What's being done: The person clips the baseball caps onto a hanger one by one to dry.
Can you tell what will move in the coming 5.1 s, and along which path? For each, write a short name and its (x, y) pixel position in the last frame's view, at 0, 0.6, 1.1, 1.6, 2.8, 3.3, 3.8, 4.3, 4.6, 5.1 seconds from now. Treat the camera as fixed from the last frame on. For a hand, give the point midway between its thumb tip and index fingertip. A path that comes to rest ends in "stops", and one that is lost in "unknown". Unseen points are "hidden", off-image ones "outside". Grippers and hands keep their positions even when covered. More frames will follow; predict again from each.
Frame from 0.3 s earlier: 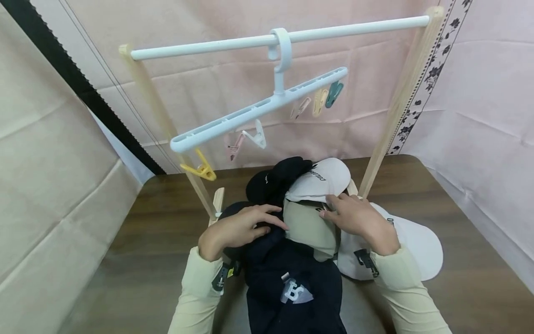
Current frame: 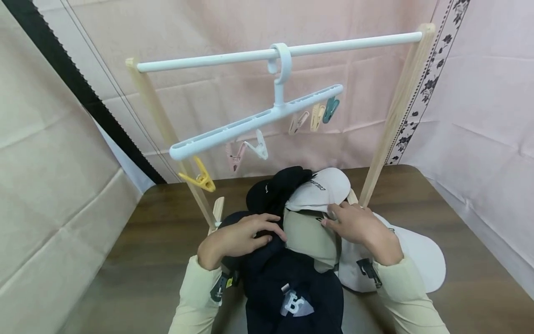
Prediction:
navy baseball cap with white R: (257, 252) (259, 252) (260, 247) (260, 240) (263, 232) (260, 225) (249, 215) (255, 215) (257, 214) (260, 216)
left hand: (276, 239) (275, 238) (275, 227) (271, 217) (255, 182) (238, 183) (227, 173) (239, 171) (246, 169) (253, 169)
right hand: (324, 217) (321, 215) (304, 204) (293, 203) (280, 187) (282, 186) (285, 185) (287, 185) (291, 183) (296, 179)

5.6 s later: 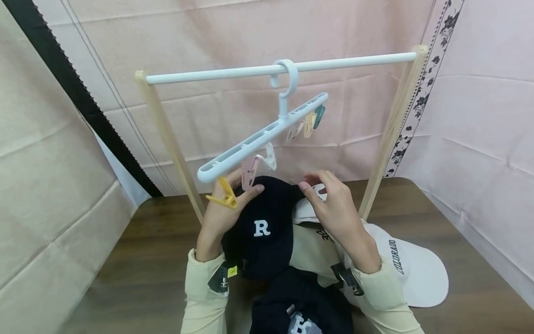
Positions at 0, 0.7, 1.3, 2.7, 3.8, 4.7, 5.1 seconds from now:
navy baseball cap with white R: (265, 226) (263, 228) (260, 230) (264, 229) (293, 233) (296, 232) (298, 230)
light blue hanger with colored clips: (282, 123) (282, 123) (283, 123) (295, 119) stops
left hand: (259, 182) (258, 182) (254, 187) (265, 181) (284, 178) stops
right hand: (300, 181) (275, 162) (263, 152) (290, 153) (291, 152) (295, 152) (296, 151)

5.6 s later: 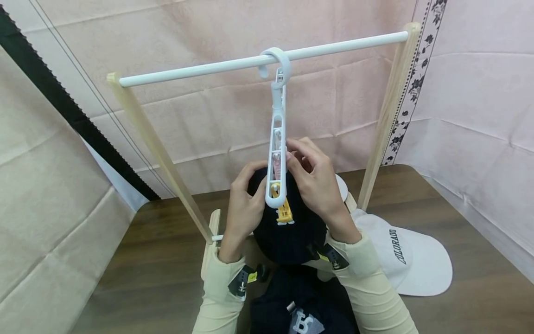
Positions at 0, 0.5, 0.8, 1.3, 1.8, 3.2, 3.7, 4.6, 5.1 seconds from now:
navy baseball cap with white R: (289, 225) (291, 218) (292, 218) (292, 220) (296, 225) (292, 216) (279, 217) (273, 215) (270, 213)
left hand: (270, 170) (267, 168) (266, 166) (270, 167) (270, 166) (264, 171) (251, 172) unknown
right hand: (279, 147) (278, 148) (278, 149) (279, 149) (282, 148) (280, 154) (280, 157) (282, 171) (273, 180)

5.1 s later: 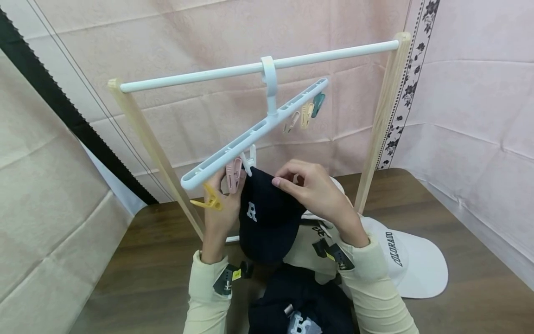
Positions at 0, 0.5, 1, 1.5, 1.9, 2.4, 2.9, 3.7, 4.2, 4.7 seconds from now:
navy baseball cap with white R: (269, 215) (262, 214) (259, 215) (260, 215) (262, 214) (266, 211) (263, 207) (270, 201) (284, 188) (284, 188)
left hand: (239, 163) (243, 164) (234, 161) (242, 161) (244, 161) (243, 167) (241, 167) (242, 171) (233, 164) (227, 161)
right hand: (271, 183) (260, 188) (256, 188) (255, 190) (254, 195) (283, 166) (307, 144) (312, 135) (309, 138) (311, 141)

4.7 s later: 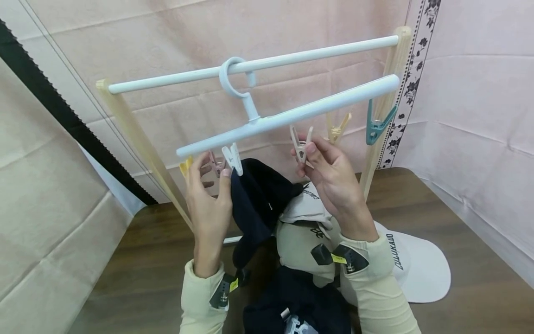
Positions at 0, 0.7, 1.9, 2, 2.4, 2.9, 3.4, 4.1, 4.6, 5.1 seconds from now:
beige baseball cap: (302, 248) (302, 248) (302, 248) (302, 248) (302, 248) (300, 242) (299, 240) (299, 243) (296, 239) (291, 233)
left hand: (216, 161) (245, 179) (293, 230) (296, 234) (301, 244) (286, 243) (288, 241) (287, 244) (280, 221) (276, 208)
right hand: (299, 142) (278, 150) (280, 149) (279, 151) (269, 153) (272, 149) stops

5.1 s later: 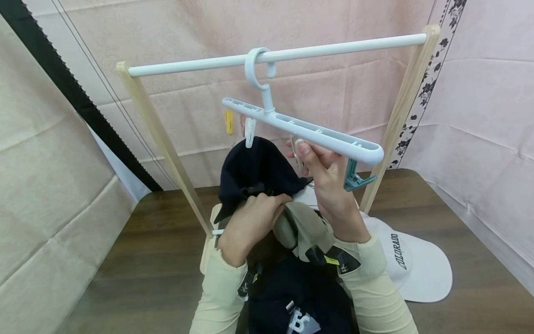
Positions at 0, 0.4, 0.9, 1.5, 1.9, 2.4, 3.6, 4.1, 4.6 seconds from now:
beige baseball cap: (301, 229) (297, 223) (290, 219) (281, 216) (280, 224) (276, 229) (283, 219) (290, 221) (288, 220)
left hand: (287, 203) (281, 194) (281, 190) (273, 177) (278, 189) (278, 206) (272, 180) (279, 189) (280, 194)
right hand: (293, 142) (293, 142) (294, 142) (297, 149) (299, 151) (301, 149) (302, 142) stops

